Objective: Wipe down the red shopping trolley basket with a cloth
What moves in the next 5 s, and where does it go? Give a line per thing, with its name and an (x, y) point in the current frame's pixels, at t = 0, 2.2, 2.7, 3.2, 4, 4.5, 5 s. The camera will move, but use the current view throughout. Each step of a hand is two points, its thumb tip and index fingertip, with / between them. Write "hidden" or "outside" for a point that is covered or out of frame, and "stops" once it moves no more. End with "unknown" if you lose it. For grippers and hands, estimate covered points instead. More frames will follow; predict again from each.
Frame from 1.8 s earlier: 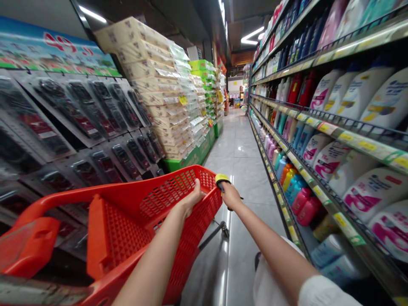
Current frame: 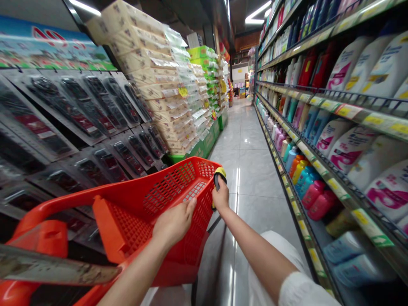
red shopping trolley: (153, 221) (157, 212) (156, 214) (159, 211) (158, 214) (158, 212) (159, 207)
yellow cleaning cloth: (219, 178) hidden (223, 178) (203, 194) (209, 184) (219, 193) (217, 194)
left hand: (195, 199)/(192, 214) (188, 193)/(185, 208) (189, 194)/(186, 209) (187, 185)/(189, 203) (183, 187)/(186, 208) (185, 186)/(186, 207) (187, 185)/(187, 203)

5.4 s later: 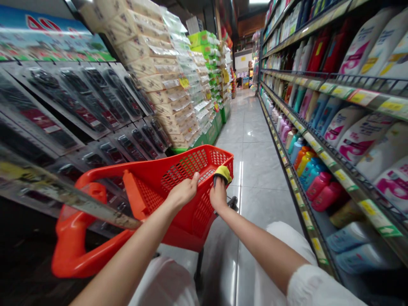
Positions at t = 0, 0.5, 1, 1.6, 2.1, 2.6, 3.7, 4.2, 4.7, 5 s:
red shopping trolley: (173, 196) (171, 200) (158, 207) (158, 207) (158, 207) (146, 221) (161, 208) (159, 199) (162, 196) (163, 197)
yellow cleaning cloth: (222, 176) (210, 190) (211, 226) (204, 233) (204, 221) (210, 173) (167, 204) (160, 204) (227, 164) (208, 177)
left hand: (199, 174)/(198, 192) (194, 177)/(191, 197) (213, 217)/(208, 194) (201, 249)/(199, 223) (198, 218)/(198, 210) outside (63, 173)/(107, 170) (71, 165)/(106, 163) (53, 170)/(97, 167) (57, 166)/(99, 164)
right hand: (214, 187)/(215, 175) (213, 190)/(210, 181) (211, 209)/(207, 197) (214, 215)/(209, 200) (199, 223)/(202, 206) (216, 182)/(205, 170) (167, 206)/(158, 191) (157, 207)/(150, 197) (223, 163)/(228, 159) (204, 176)/(209, 171)

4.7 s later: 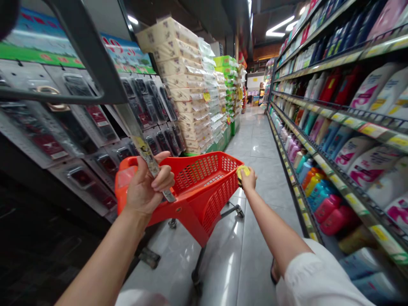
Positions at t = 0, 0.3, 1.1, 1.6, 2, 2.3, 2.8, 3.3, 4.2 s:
yellow cleaning cloth: (243, 173) (225, 182) (224, 190) (196, 209) (217, 194) (205, 201) (186, 210) (188, 219) (229, 184)
right hand: (240, 171)/(244, 168) (222, 180)/(226, 177) (220, 189)/(225, 184) (195, 206)/(198, 198) (216, 198)/(218, 189) (204, 203)/(204, 192) (182, 217)/(182, 208) (185, 225)/(179, 218) (227, 187)/(230, 176)

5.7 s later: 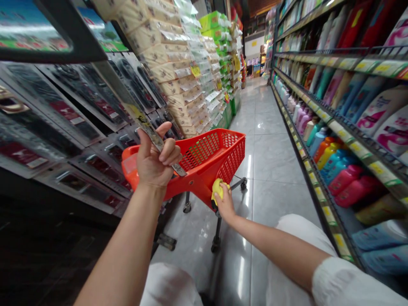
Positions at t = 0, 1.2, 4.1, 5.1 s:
red shopping trolley: (196, 167) (208, 161) stops
yellow cleaning cloth: (217, 190) hidden (206, 191) (206, 188)
left hand: (138, 126)/(167, 126) (140, 127)/(176, 123) (154, 120)/(181, 125) (152, 121)/(179, 126)

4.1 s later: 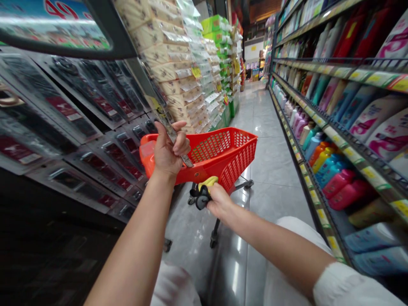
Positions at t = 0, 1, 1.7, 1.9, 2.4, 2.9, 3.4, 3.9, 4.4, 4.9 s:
red shopping trolley: (205, 164) (205, 161) (208, 162) (207, 163) (203, 164) (186, 175) (186, 182) (185, 182) (186, 184) (182, 183)
yellow cleaning cloth: (205, 191) (204, 188) (219, 174) (229, 166) (207, 163) (197, 178) (159, 126) (136, 100) (180, 170) (199, 171)
left hand: (155, 119)/(183, 125) (154, 120)/(181, 125) (151, 118)/(180, 126) (150, 120)/(179, 125) (150, 121)/(178, 128) (155, 132)/(181, 133) (146, 143)/(169, 130) (149, 142)/(177, 132) (145, 143)/(178, 136) (158, 137)/(187, 138)
right hand: (202, 185)/(202, 181) (207, 194)/(201, 191) (221, 181)/(217, 172) (231, 173)/(227, 167) (206, 170)/(203, 160) (195, 183)/(189, 173) (163, 141)/(147, 124) (141, 120)/(128, 100) (184, 179)/(176, 173) (198, 175)/(193, 166)

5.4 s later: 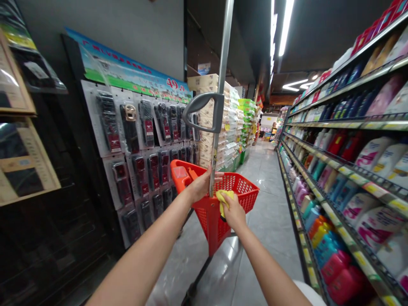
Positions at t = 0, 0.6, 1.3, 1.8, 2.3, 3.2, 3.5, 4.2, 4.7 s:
red shopping trolley: (214, 200) (214, 192) (221, 197) (221, 195) (222, 194) (234, 196) (234, 193) (241, 192) (245, 195)
yellow cleaning cloth: (224, 200) (216, 209) (245, 207) (246, 211) (255, 204) (274, 190) (273, 189) (277, 183) (293, 188)
left hand: (210, 164)/(223, 175) (192, 180)/(197, 185) (210, 180)/(209, 173) (209, 177)/(209, 180) (210, 176)/(210, 178) (218, 180)/(217, 183) (216, 180)/(211, 187) (225, 182)/(218, 190) (233, 185)/(225, 193)
right hand: (223, 202)/(220, 195) (213, 212)/(220, 201) (243, 212)/(244, 197) (245, 219)/(247, 204) unknown

